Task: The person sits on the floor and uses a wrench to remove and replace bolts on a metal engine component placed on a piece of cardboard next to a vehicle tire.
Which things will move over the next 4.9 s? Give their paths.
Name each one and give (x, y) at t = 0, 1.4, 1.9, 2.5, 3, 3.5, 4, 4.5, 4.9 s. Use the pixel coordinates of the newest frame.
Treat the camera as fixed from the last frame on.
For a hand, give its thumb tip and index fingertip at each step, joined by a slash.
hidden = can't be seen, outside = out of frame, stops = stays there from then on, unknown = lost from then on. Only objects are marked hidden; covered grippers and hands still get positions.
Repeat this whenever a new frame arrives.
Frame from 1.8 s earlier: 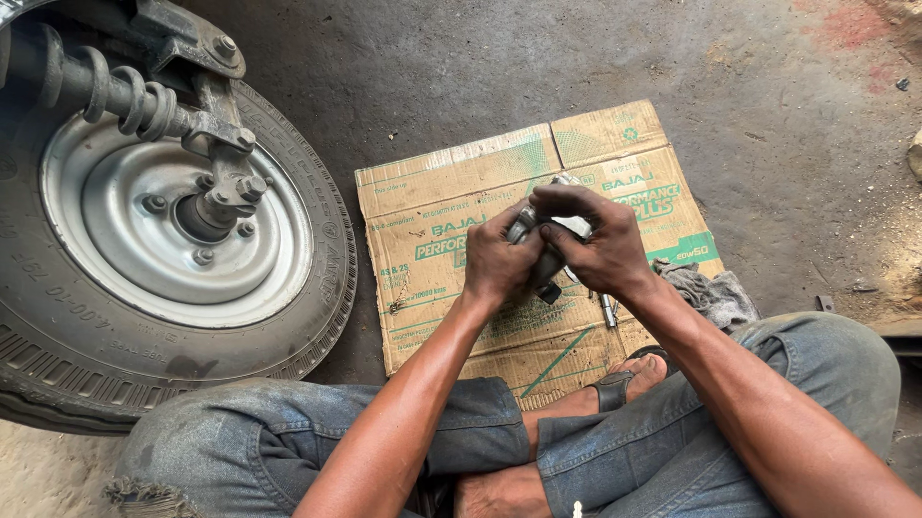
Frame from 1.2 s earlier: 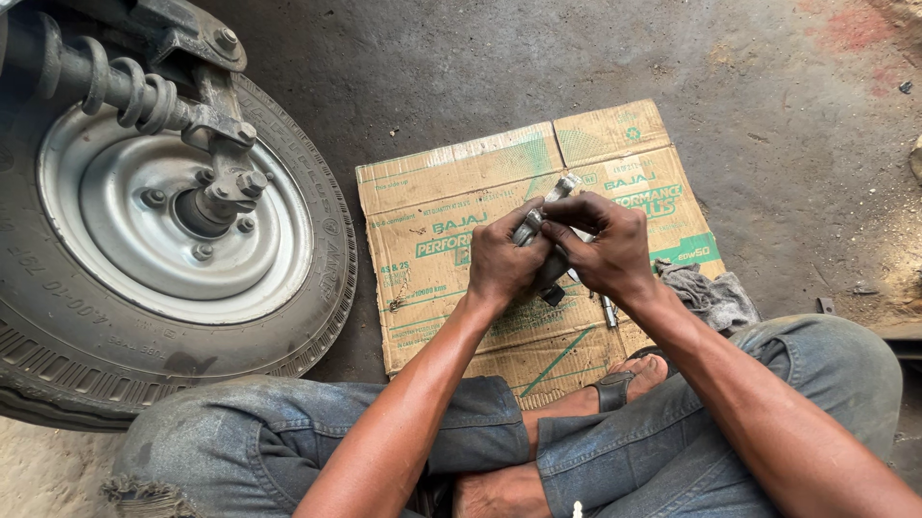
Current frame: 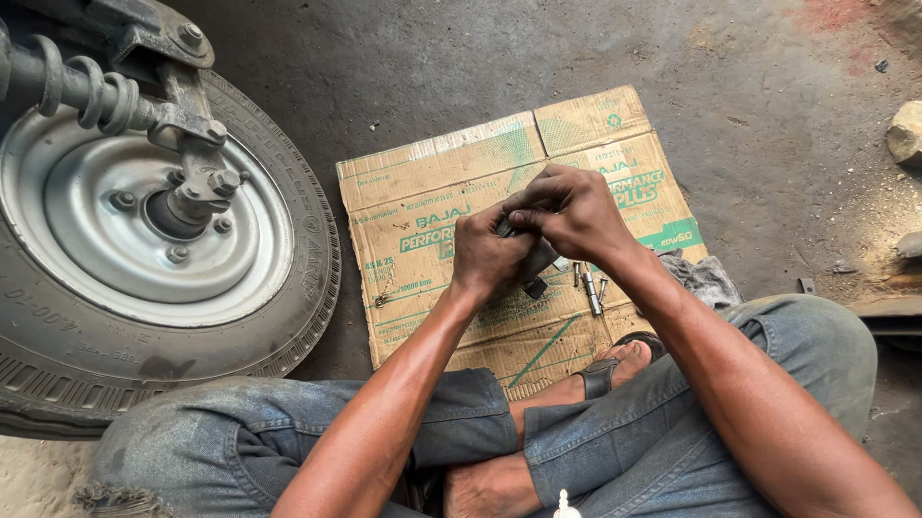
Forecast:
left hand: (532, 224)/(529, 208) (538, 222)/(532, 201) (535, 222)/(534, 207) (537, 214)/(534, 196) (540, 219)/(530, 193) stops
right hand: (515, 218)/(512, 203) (540, 216)/(517, 206) (531, 202)/(519, 194) (523, 217)/(513, 207) (547, 203)/(529, 196) (548, 202)/(533, 201) (556, 206)/(531, 198) (532, 204)/(524, 194) (542, 193)/(527, 191)

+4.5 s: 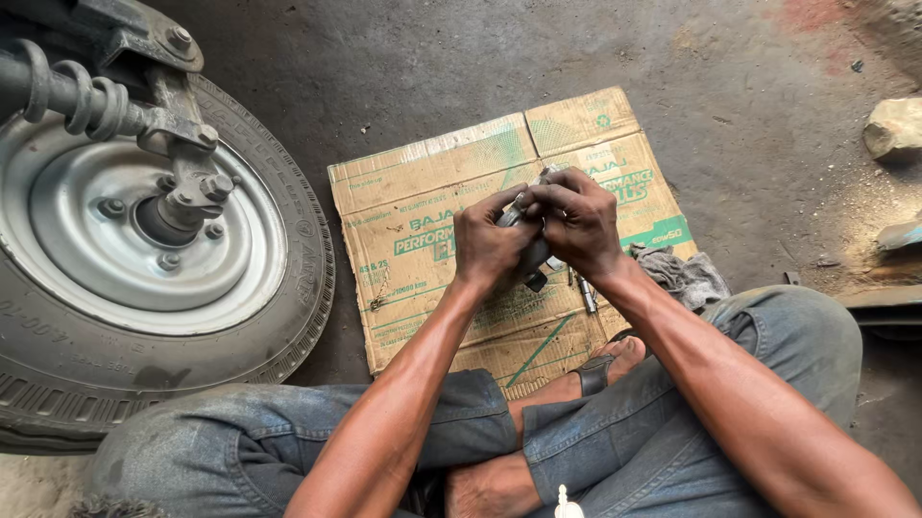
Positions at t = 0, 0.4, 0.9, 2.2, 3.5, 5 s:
left hand: (537, 212)/(525, 184) (536, 217)/(528, 191) (541, 216)/(527, 191) (548, 222)/(538, 209) (546, 228)/(534, 216) (531, 232)/(518, 218)
right hand: (537, 200)/(530, 190) (547, 189)/(532, 187) (561, 187)/(548, 179) (552, 218)/(534, 206) (530, 203)/(529, 195) (535, 200)/(533, 194)

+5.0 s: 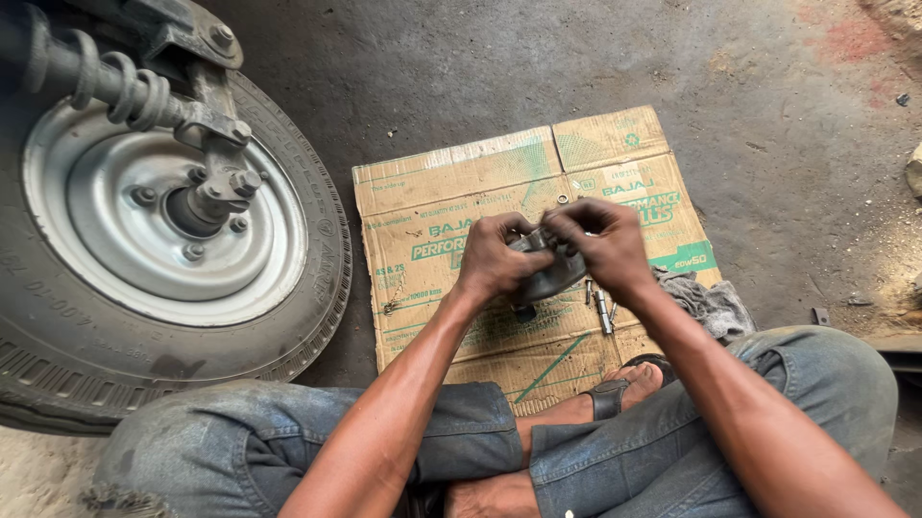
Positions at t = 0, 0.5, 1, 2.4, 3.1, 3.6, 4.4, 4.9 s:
silver metal engine cover: (545, 266) (540, 267) (539, 268) (540, 275) (539, 272) (538, 273) (513, 265) (523, 287)
left hand: (546, 253)/(534, 238) (544, 254)/(531, 243) (547, 256)/(532, 244) (551, 256)/(538, 251) (548, 252)/(540, 243) (546, 248)/(540, 248) (507, 210)/(498, 239) (489, 196)/(494, 233)
right hand: (553, 222)/(550, 216) (547, 216)/(542, 225) (542, 219)/(542, 227) (528, 217)/(533, 220) (536, 223)/(534, 217) (532, 236)/(534, 229) (537, 216)/(533, 200) (535, 215)/(535, 207)

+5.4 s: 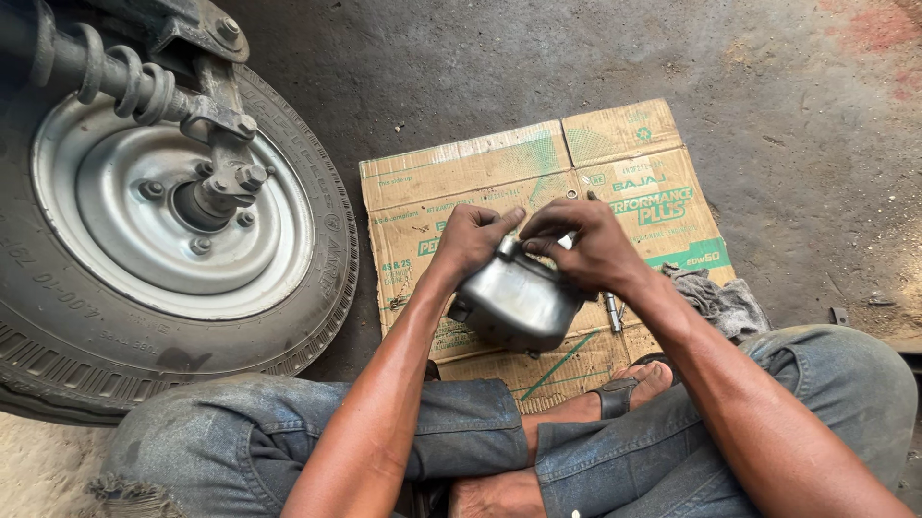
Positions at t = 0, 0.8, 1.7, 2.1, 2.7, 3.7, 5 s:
left hand: (522, 212)/(502, 249) (514, 214)/(499, 240) (507, 214)/(488, 242) (505, 212)/(484, 244) (501, 214)/(486, 245) (504, 215)/(482, 249) (502, 214)/(480, 250)
right hand: (528, 247)/(524, 238) (544, 230)/(527, 229) (536, 241)/(520, 240) (531, 244)/(523, 242) (499, 259)/(499, 249) (524, 248)/(522, 246) (514, 238)/(517, 232)

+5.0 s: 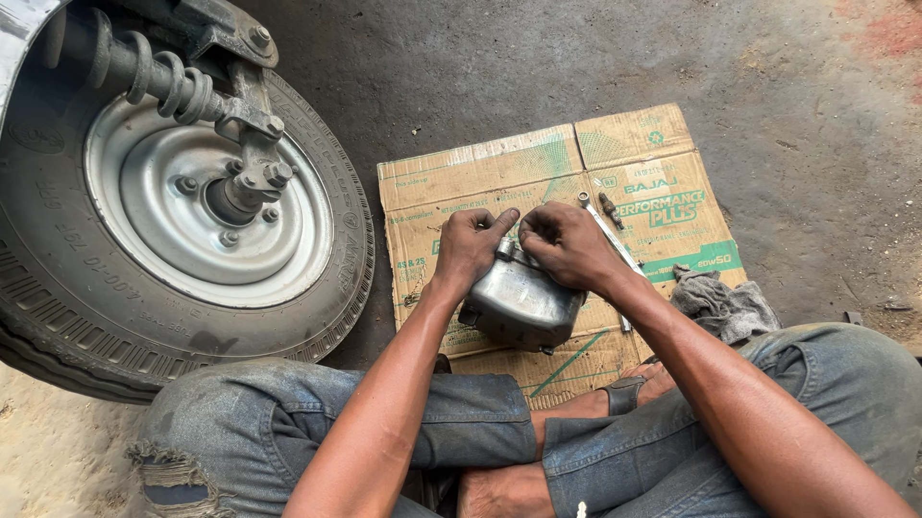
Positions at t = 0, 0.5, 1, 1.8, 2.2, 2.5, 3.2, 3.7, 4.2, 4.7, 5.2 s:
silver metal engine cover: (521, 298) (522, 298) (521, 299) (531, 280) (551, 273) (561, 265) (532, 220) (538, 234) (491, 253) (491, 245) (491, 244)
flat steel scraper blade: hidden hidden hidden hidden hidden hidden (590, 258) (590, 258) (582, 233) (568, 214) (569, 208)
small dark metal bit: hidden hidden hidden hidden hidden hidden (597, 202) (639, 221) (658, 234) stops
left hand: (515, 214)/(493, 249) (515, 215)/(497, 249) (514, 215)/(498, 248) (545, 192)/(515, 208) (577, 222)/(531, 221) (616, 320)/(533, 205) (524, 219)/(524, 149) (514, 214)/(558, 185) (506, 269)/(507, 217) stops
right hand: (527, 237)/(530, 232) (522, 252)/(524, 244) (518, 248)/(530, 238) (564, 233)/(540, 223) (591, 208)/(579, 205) (586, 205)/(582, 190) (602, 207)/(600, 201) (628, 230)/(624, 215) (597, 255)/(603, 250) (547, 224)/(545, 217) (546, 222)/(544, 217)

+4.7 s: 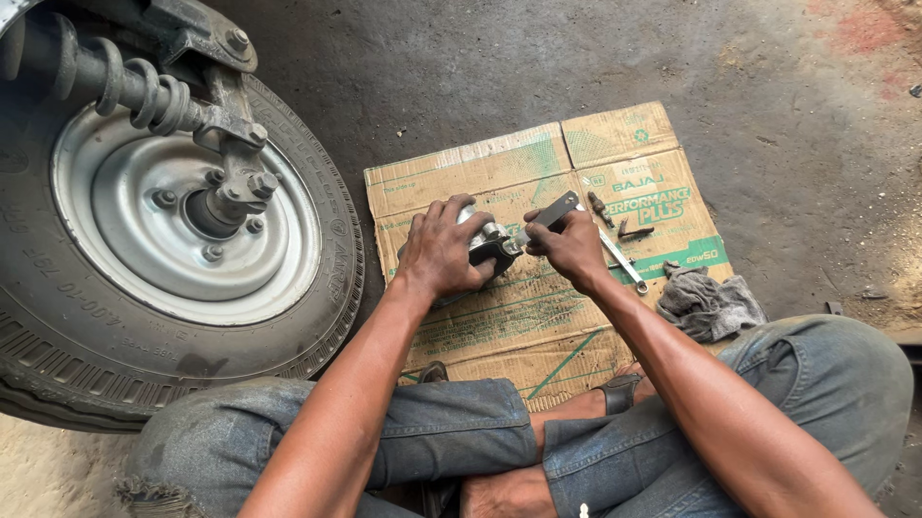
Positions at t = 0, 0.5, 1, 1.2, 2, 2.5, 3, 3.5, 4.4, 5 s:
flat steel scraper blade: (549, 216) (549, 210) (536, 205) (531, 209) (536, 213) (553, 221) (554, 221) (548, 219) (563, 183) (570, 173)
right hand: (528, 226)/(526, 219) (527, 224)/(525, 219) (524, 225)/(534, 231) (526, 236)/(527, 241) (525, 232)/(528, 238) (538, 238)/(536, 246) (526, 235)/(526, 242) (523, 235)/(529, 247) (537, 196)/(536, 208) (546, 186)/(541, 199)

